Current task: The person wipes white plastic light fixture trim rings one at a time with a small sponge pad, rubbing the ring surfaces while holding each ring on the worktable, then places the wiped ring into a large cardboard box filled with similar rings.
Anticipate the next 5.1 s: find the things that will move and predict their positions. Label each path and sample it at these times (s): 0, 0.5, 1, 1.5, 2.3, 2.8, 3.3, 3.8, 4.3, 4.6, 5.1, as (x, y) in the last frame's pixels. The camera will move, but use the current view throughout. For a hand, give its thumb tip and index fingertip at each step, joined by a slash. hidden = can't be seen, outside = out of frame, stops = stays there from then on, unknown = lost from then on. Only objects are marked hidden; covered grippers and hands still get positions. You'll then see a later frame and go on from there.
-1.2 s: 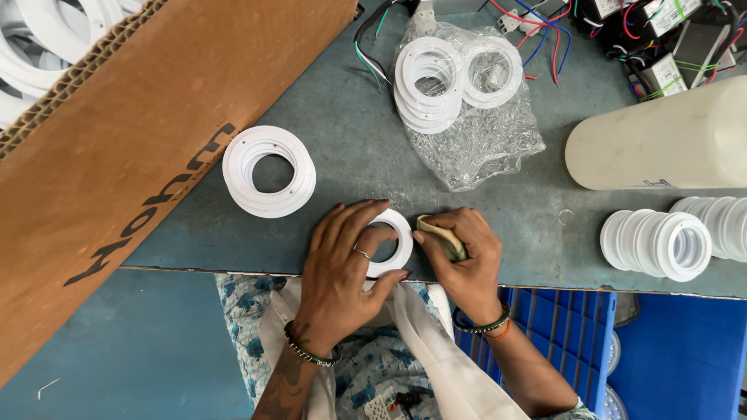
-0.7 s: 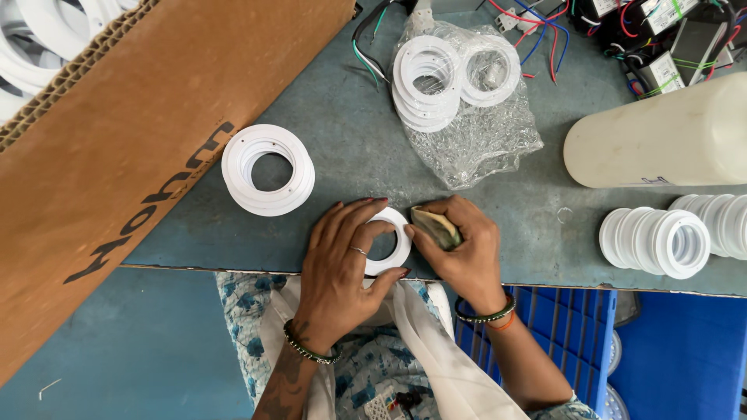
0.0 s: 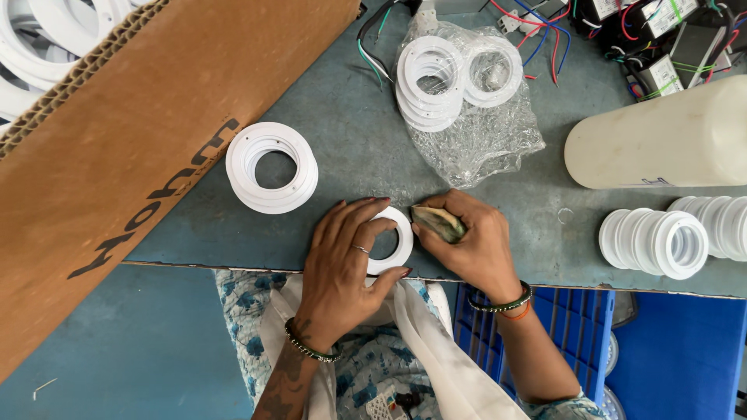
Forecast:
small yellow-green sponge pad: (440, 223) (437, 222) (451, 219) (447, 215) (427, 244) (380, 230) (384, 248) (401, 252) (384, 226) (411, 213) (391, 217)
left hand: (405, 271)/(390, 221) (405, 272)/(391, 219) (410, 285)/(381, 203) (396, 279)/(361, 207) (399, 273)/(361, 203) (394, 268)/(355, 193) (387, 265)/(353, 192) (393, 263)/(355, 188) (397, 264)/(352, 188) stops
right hand: (416, 227)/(424, 208) (412, 231)/(423, 208) (438, 210)/(435, 199) (426, 214)/(434, 196) (433, 261)/(407, 234) (391, 257)/(367, 234) (395, 271)/(373, 255) (422, 273)/(385, 263) (391, 251)/(365, 230) (425, 241)/(389, 210) (397, 246)/(374, 216)

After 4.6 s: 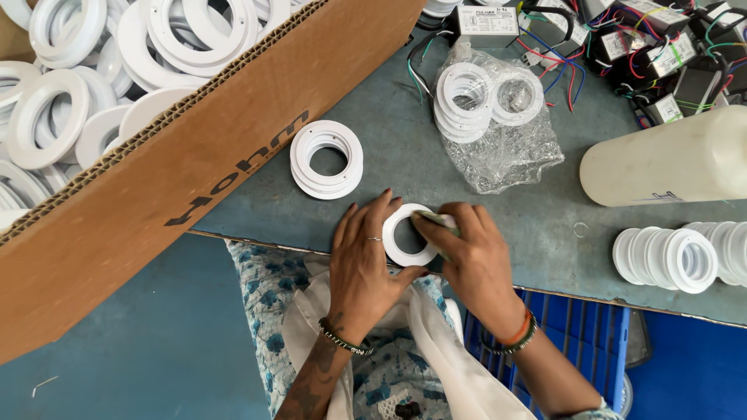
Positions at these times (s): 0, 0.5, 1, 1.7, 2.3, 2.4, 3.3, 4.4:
small yellow-green sponge pad: (437, 219) (418, 222) (456, 238) (435, 226) (438, 224) (439, 225) (481, 282) (490, 250)
left hand: (424, 269)/(386, 191) (423, 271)/(384, 192) (424, 274)/(376, 192) (421, 276)/(378, 195) (423, 275)/(378, 196) (423, 274)/(379, 197) (421, 277)/(385, 201) (420, 272)/(385, 209)
right hand: (448, 247)/(417, 215) (422, 250)/(403, 219) (469, 273)/(443, 238) (437, 258)/(420, 218) (447, 257)/(424, 222) (451, 258)/(424, 220) (481, 288)/(461, 284) (486, 253)/(475, 231)

